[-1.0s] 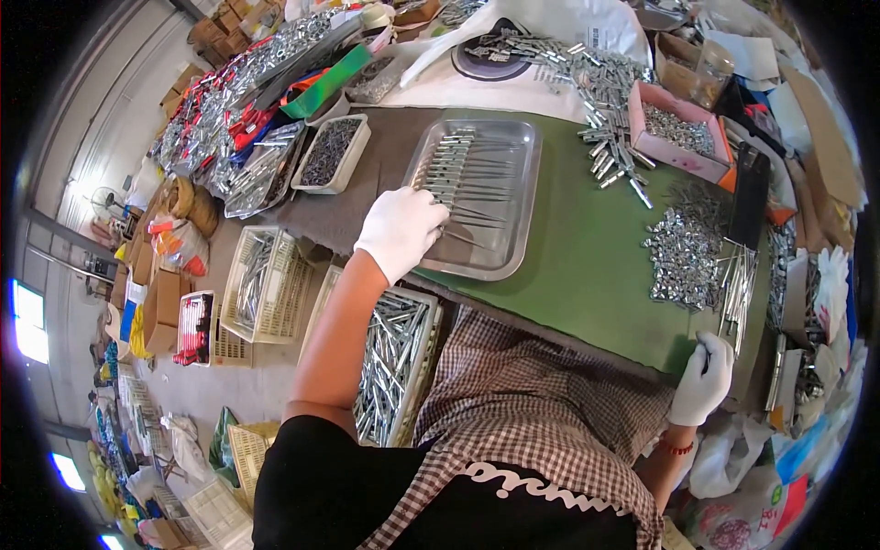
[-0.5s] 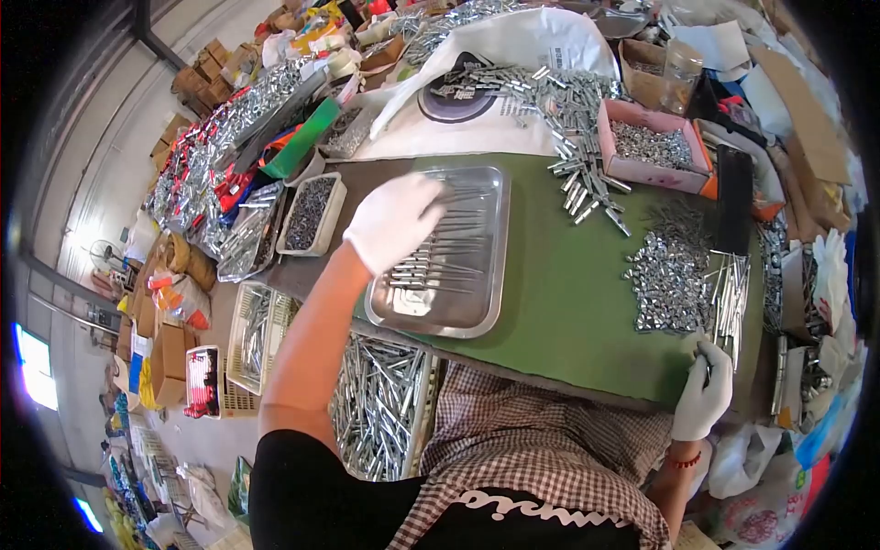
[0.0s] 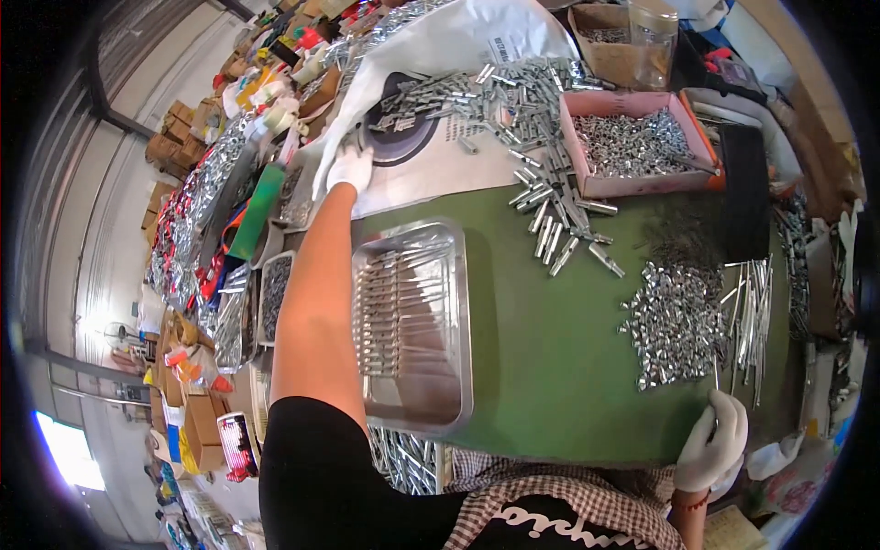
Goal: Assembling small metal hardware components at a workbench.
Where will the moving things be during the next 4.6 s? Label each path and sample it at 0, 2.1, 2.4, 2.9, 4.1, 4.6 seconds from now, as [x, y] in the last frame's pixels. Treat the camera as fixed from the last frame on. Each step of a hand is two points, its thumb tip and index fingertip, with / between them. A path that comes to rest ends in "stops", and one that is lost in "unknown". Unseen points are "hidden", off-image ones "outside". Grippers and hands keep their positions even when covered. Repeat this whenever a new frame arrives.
thin metal rod: [716, 377] [708, 373] [706, 372] hidden [669, 409] [663, 412]
bunch of metal barrels: [429, 99] [479, 99] [498, 118] [514, 115] stops
left hand: [369, 146]/[348, 142] [463, 101]/[451, 97] [477, 118]/[461, 119] [503, 158]/[487, 160] [625, 418]/[628, 411] [623, 427]/[627, 419]
right hand: [713, 411]/[718, 394] [699, 412]/[706, 393] [698, 397]/[703, 383] [694, 388]/[699, 379] [688, 418]/[690, 415] [681, 416]/[682, 413]

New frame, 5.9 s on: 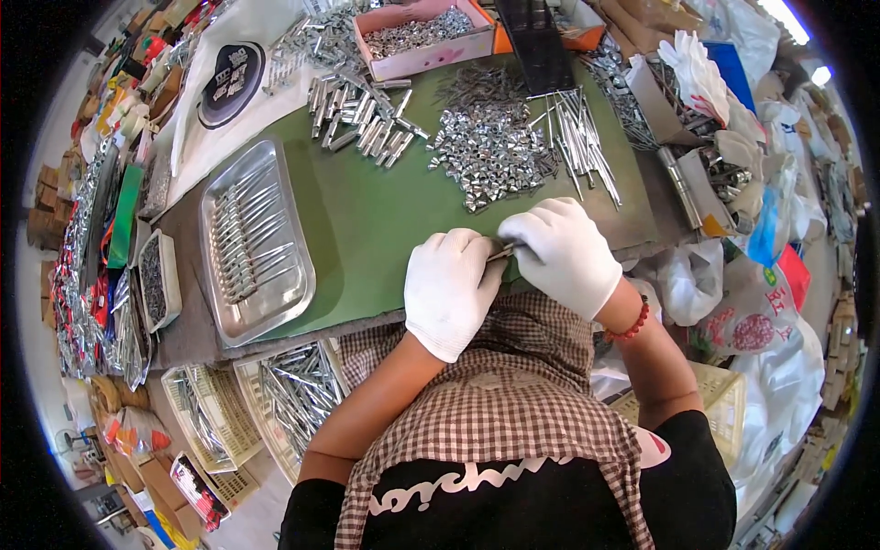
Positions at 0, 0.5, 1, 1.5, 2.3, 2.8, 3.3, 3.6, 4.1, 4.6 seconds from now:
thin metal rod: [514, 246] [501, 250] [509, 248] [543, 234] [544, 235] [527, 236] [515, 235] [522, 234] [533, 231] [545, 229]
right hand: [520, 244]/[512, 237] [510, 246]/[509, 243] [522, 246]/[513, 237] [667, 185]/[672, 154] [527, 260]/[529, 253] [543, 250]/[544, 236] [521, 240]/[523, 232] [518, 240]/[513, 228] [529, 240]/[519, 229] [669, 199]/[681, 169]

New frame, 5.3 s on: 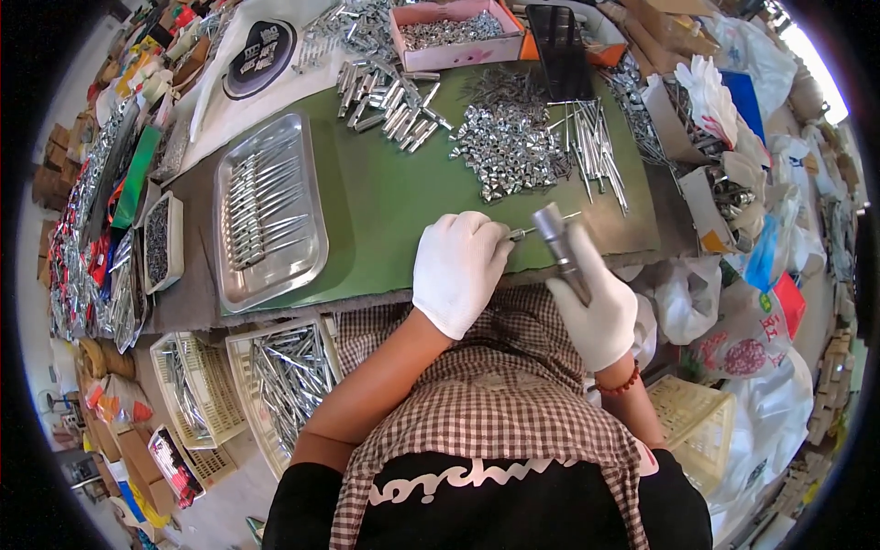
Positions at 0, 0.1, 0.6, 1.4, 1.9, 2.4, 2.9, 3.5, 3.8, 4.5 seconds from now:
thick steel cylinder tool: [561, 250] [539, 253] [607, 230] [681, 204] stops
thin metal rod: [568, 217] [560, 221] [553, 231] [293, 243] [287, 247] stops
slotted metal barrel: [514, 235] [509, 235] [396, 245] [260, 262] [252, 268] stops
thin metal rod: hidden hidden hidden hidden [621, 173] [573, 232] [542, 242] [551, 235] [554, 238] [530, 234]
slotted metal barrel: hidden hidden hidden hidden hidden [501, 225] [512, 246] [513, 245] [514, 247] [515, 239]
left hand: [504, 247]/[501, 240] [504, 246]/[501, 238] [513, 247]/[512, 239] [258, 264]/[255, 255] [425, 156]/[423, 140] [477, 235]/[494, 221] [499, 257]/[504, 245] [499, 256]/[500, 245] stops
right hand: [549, 285]/[570, 227] [543, 288]/[561, 230] [649, 186]/[662, 166] [631, 173]/[638, 170] [626, 186]/[634, 172] [588, 232]/[589, 216] [567, 244]/[563, 236] [577, 203]/[576, 197] [578, 180]/[578, 177] [531, 237]/[523, 229]

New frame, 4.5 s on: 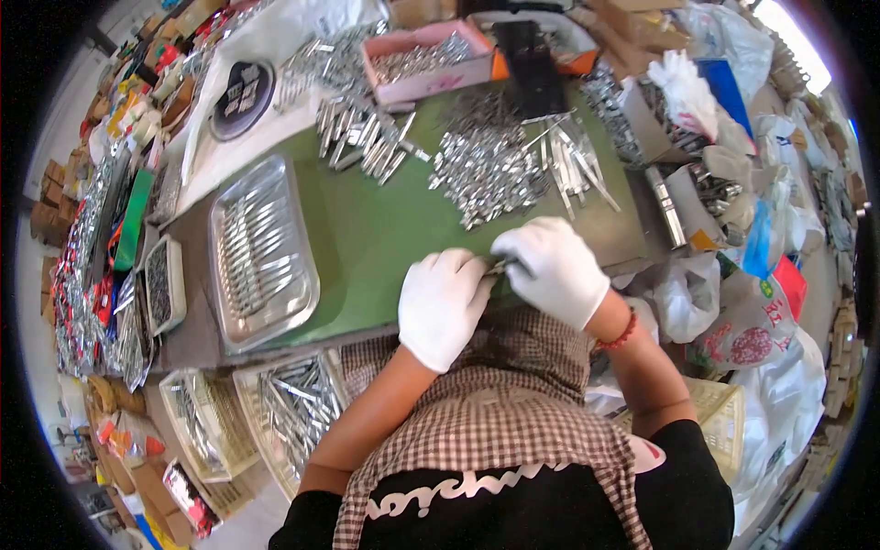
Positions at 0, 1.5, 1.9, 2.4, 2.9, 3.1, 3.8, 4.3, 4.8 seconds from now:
thin metal rod: [509, 261] hidden hidden [503, 268] [528, 259] [512, 260] [499, 260] [513, 256] [503, 260]
left hand: [487, 282]/[478, 275] [465, 286]/[459, 281] [476, 284]/[472, 277] [480, 283]/[480, 271] [481, 278]/[480, 263] [482, 282]/[481, 264] [479, 276]/[479, 264] stops
right hand: [510, 265]/[501, 258] [478, 284]/[481, 283] [501, 275]/[494, 261] [509, 282]/[514, 277] [508, 283]/[511, 277] [527, 270]/[522, 257] [507, 265]/[505, 258] [512, 261]/[515, 251] [510, 258]/[510, 249]

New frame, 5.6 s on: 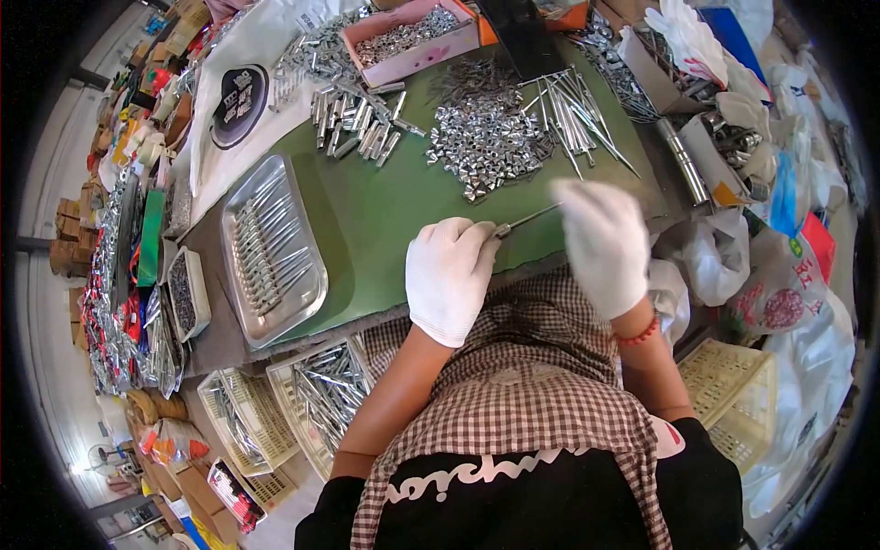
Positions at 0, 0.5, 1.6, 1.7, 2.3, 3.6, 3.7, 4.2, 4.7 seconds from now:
thin metal rod: [535, 214] [528, 235] [318, 285] [293, 291] stops
slotted metal barrel: [502, 231] [490, 251] [265, 317] stops
cluster of shiny metal barrels: [360, 125] [360, 125] [360, 125] [360, 125] [360, 125] [360, 125] [360, 125] [380, 118] [410, 152]
left hand: [489, 243]/[488, 230] [491, 252]/[487, 246] [351, 282]/[349, 273] [415, 260]/[413, 252] [426, 249]/[424, 241] [422, 248]/[420, 239] [426, 249]/[423, 240] [380, 102]/[347, 98] [397, 144]/[375, 142]
right hand: [576, 214]/[559, 189] [617, 180]/[613, 161] [587, 173]/[585, 162] [561, 148]/[561, 145] [552, 113]/[552, 111] [548, 154]/[552, 148] [551, 167]/[554, 160] [577, 166]/[577, 157] [592, 130]/[593, 124]

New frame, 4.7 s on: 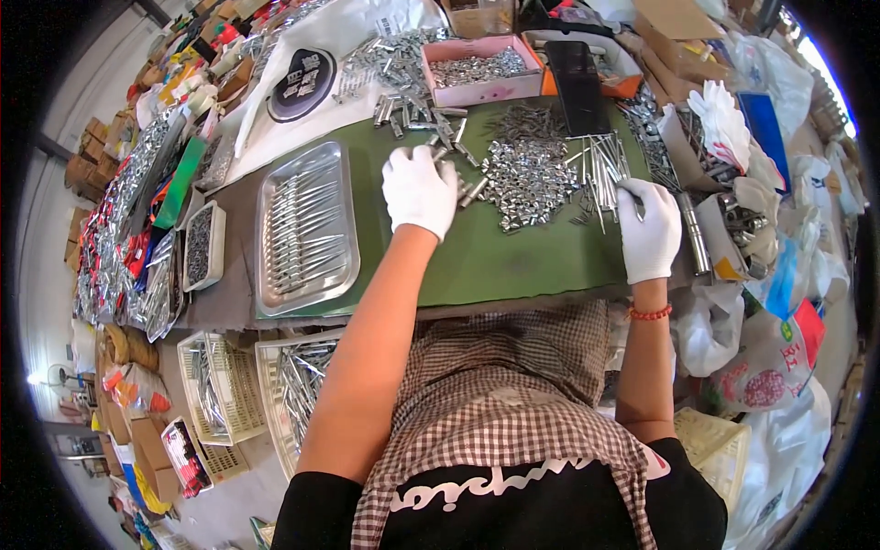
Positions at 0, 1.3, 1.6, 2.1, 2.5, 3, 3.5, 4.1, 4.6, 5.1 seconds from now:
thin metal rod: hidden hidden hidden hidden [639, 208] [565, 239] [559, 260] [559, 266] [546, 271] [547, 272]
left hand: [444, 165]/[424, 158] [424, 172]/[422, 157] [420, 177]/[419, 163] [414, 180]/[410, 168] [411, 203]/[410, 184] [403, 205]/[402, 188] [436, 221]/[438, 212] [522, 274]/[535, 259] [508, 281]/[508, 274] [516, 288]/[518, 271]
right hand: [620, 191]/[622, 186] [521, 159]/[524, 156] [541, 165]/[543, 162] [634, 208]/[640, 207] [645, 215]/[648, 207] [586, 251]/[581, 241] [581, 266]/[574, 258] [575, 270]/[574, 265] [564, 271]/[561, 264] [562, 272]/[558, 266]

